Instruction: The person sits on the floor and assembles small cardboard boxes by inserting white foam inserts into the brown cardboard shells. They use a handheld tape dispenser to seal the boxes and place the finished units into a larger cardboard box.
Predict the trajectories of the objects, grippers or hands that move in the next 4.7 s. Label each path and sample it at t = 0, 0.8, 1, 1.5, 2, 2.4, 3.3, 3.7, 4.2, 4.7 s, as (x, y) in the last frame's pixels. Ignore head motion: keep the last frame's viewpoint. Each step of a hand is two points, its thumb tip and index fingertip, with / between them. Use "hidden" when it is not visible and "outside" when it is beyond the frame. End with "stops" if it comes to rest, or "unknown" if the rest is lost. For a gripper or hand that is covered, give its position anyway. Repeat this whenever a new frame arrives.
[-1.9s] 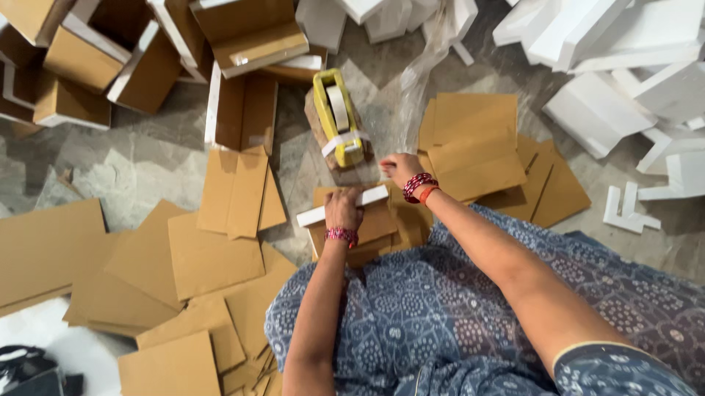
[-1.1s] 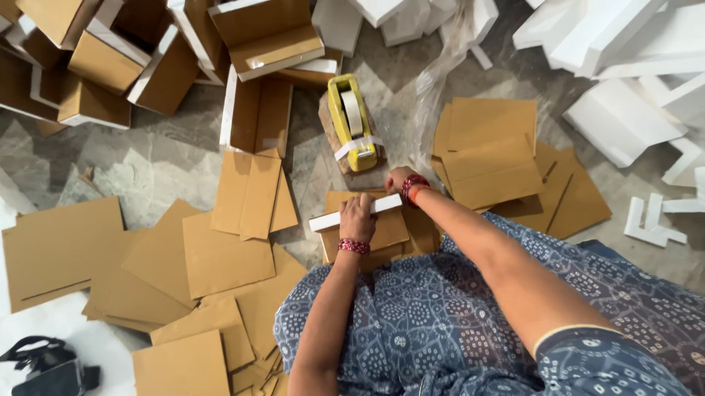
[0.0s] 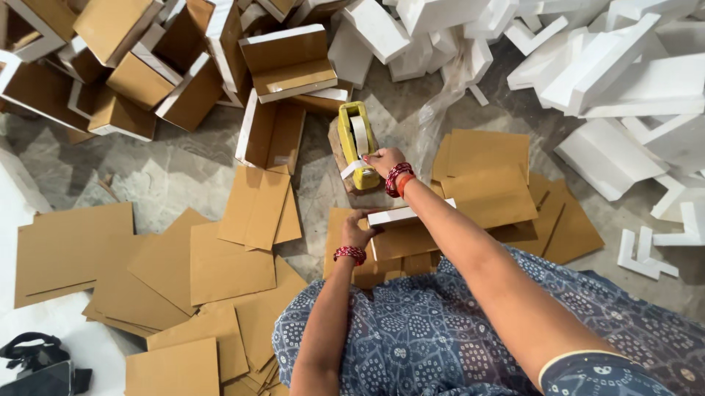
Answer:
white L-shaped foam insert: (606, 157) (606, 157) (606, 157) (606, 157) (606, 157) (606, 157) (606, 157) (606, 157) (606, 157) (587, 180)
creased tan cardboard sheet: (253, 207) (253, 207) (253, 207) (253, 207) (253, 207) (253, 207) (264, 208) (267, 211) (250, 239) (248, 254)
left hand: (381, 228)/(373, 213) (377, 226)/(377, 208) (379, 226)/(373, 210) (381, 230)/(372, 221) (381, 232)/(368, 214) (383, 234)/(371, 224) (319, 227)/(282, 206) (292, 230)/(279, 209) (313, 250)/(297, 228) (320, 259)/(303, 239)
right hand: (363, 157)/(369, 160) (384, 232)/(381, 232) (385, 234)/(383, 233) (366, 189)/(365, 191) (387, 219)/(392, 214) (398, 237)/(393, 211) (564, 123)/(567, 106) (704, 224)/outside (596, 195)/(639, 177) (624, 181)/(635, 168)

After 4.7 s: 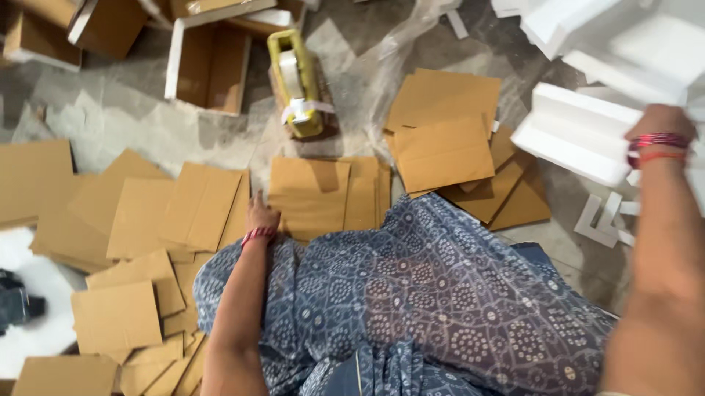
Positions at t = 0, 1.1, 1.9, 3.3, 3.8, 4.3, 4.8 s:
white L-shaped foam insert: (578, 132) (333, 201) (323, 202) (327, 188) (319, 181) (318, 181) (324, 173)
brown cardboard sheet: (308, 196) (306, 173) (308, 174) (316, 158) (305, 170) (306, 169) (309, 160)
creased brown cardboard sheet: (443, 154) (443, 154) (443, 154) (430, 158) (319, 214) (324, 206) (332, 196)
left hand: (277, 208)/(259, 186) (295, 188)/(289, 168) (293, 170)/(301, 170) (307, 182)/(311, 166) (315, 182)/(314, 164) (309, 188)/(313, 171) (309, 180)/(311, 167)
right hand: (623, 135)/(643, 119) (358, 181)/(337, 175) (337, 178)/(312, 161) (450, 148)/(450, 134) (328, 194)/(330, 195) (328, 187)/(326, 184) (348, 178)/(344, 140)

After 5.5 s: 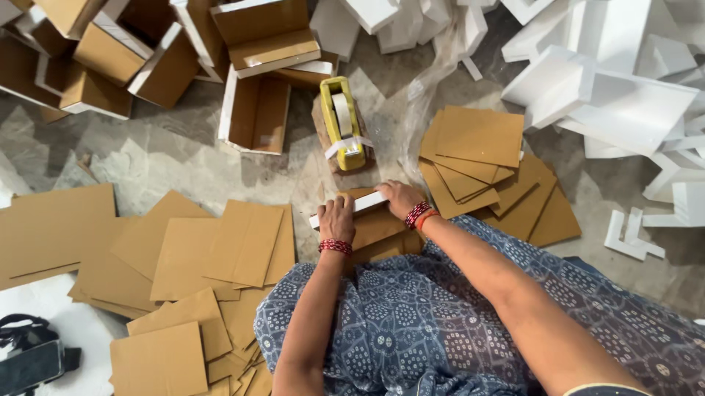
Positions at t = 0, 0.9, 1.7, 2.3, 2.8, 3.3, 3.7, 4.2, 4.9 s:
white L-shaped foam insert: (356, 205) (350, 203) (351, 206) (357, 202) (349, 206) (350, 200) (391, 199) (399, 184) (399, 191)
creased brown cardboard sheet: (370, 224) (368, 221) (373, 224) (377, 217) (371, 225) (357, 230) (394, 224) (408, 205) (405, 210)
left hand: (349, 211)/(352, 198) (361, 205)/(364, 191) (364, 208)/(368, 192) (364, 205)/(367, 191) (363, 208)/(362, 193) (325, 211)/(322, 199) (371, 215)/(363, 197) (365, 204)/(364, 184) (372, 205)/(363, 193)
right hand: (392, 198)/(378, 188) (368, 162)/(377, 168) (389, 202)/(392, 197) (370, 182)/(375, 180) (379, 176)/(383, 174) (387, 192)/(382, 187) (357, 149)/(362, 148) (379, 213)/(379, 216) (385, 219)/(386, 220)

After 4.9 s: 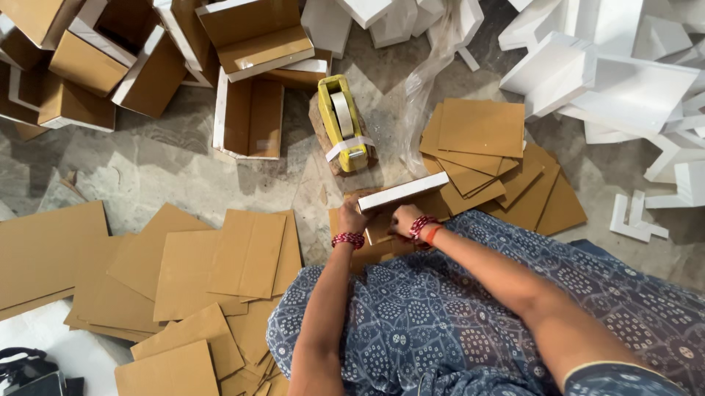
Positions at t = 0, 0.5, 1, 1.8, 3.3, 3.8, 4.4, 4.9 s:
white L-shaped foam insert: (403, 191) (403, 193) (407, 194) (375, 223) (350, 211) (344, 214) (343, 214) (373, 199)
creased brown cardboard sheet: (412, 211) (397, 220) (400, 221) (380, 221) (371, 232) (371, 230) (371, 229) (380, 225)
left hand: (378, 208)/(367, 196) (378, 210)/(370, 200) (381, 210)/(367, 195) (365, 203)/(349, 194) (369, 212)/(367, 196) (360, 211)/(362, 202) (363, 216)/(358, 200) (349, 216)/(346, 199)
right hand: (391, 221)/(391, 222) (359, 172)/(363, 175) (373, 189)/(377, 189) (389, 216)/(405, 217) (381, 212)/(389, 203) (358, 190)/(364, 191) (368, 184)/(370, 174) (409, 188)/(400, 184)

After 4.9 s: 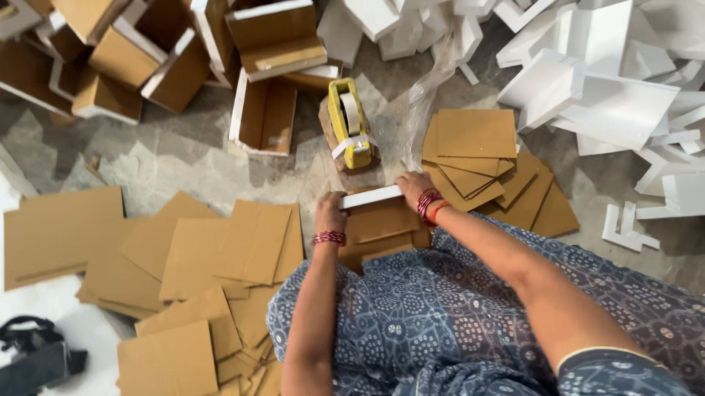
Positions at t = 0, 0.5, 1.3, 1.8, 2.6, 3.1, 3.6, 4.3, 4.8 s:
white L-shaped foam insert: (370, 197) (388, 190) (400, 194) (400, 197) (407, 197) (403, 208) hidden hidden hidden
creased brown cardboard sheet: (377, 222) (392, 214) (413, 215) (392, 227) (396, 226) (401, 232) hidden hidden hidden
white L-shaped foam insert: (542, 88) (542, 88) (542, 88) (542, 88) (542, 88) (542, 88) (501, 113) (449, 145) (414, 194)
left hand: (346, 211)/(345, 195) (372, 204)/(365, 186) (369, 211)/(370, 189) (360, 205)/(364, 198) (370, 208)/(367, 192) (374, 228)/(367, 209) (371, 241)/(352, 199) (366, 237)/(349, 195) (336, 206)/(331, 201)
right hand: (405, 189)/(397, 184) (352, 141)/(360, 142) (374, 215)/(373, 216) (378, 206)/(381, 213) (371, 189)/(373, 192) (403, 206)/(402, 204) unknown

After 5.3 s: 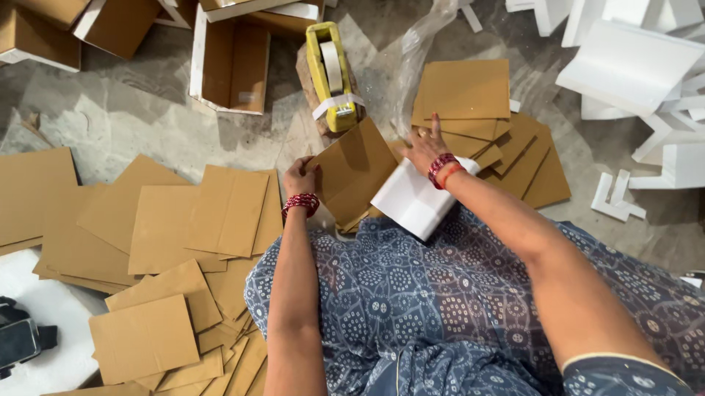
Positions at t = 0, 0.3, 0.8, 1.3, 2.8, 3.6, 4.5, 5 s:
white L-shaped foam insert: (419, 196) (431, 156) (370, 182) (377, 193) (375, 180) (375, 186) stops
brown cardboard sheet: (352, 171) (356, 172) (360, 160) (371, 163) stops
left hand: (315, 166)/(311, 158) (321, 163)/(317, 154) (328, 163)/(325, 153) (333, 160)/(331, 150) stops
right hand: (416, 150)/(400, 148) (464, 141)/(460, 127) (396, 159)/(380, 159) (403, 178)/(390, 177) (406, 166)/(392, 166) (411, 176)/(392, 174) stops

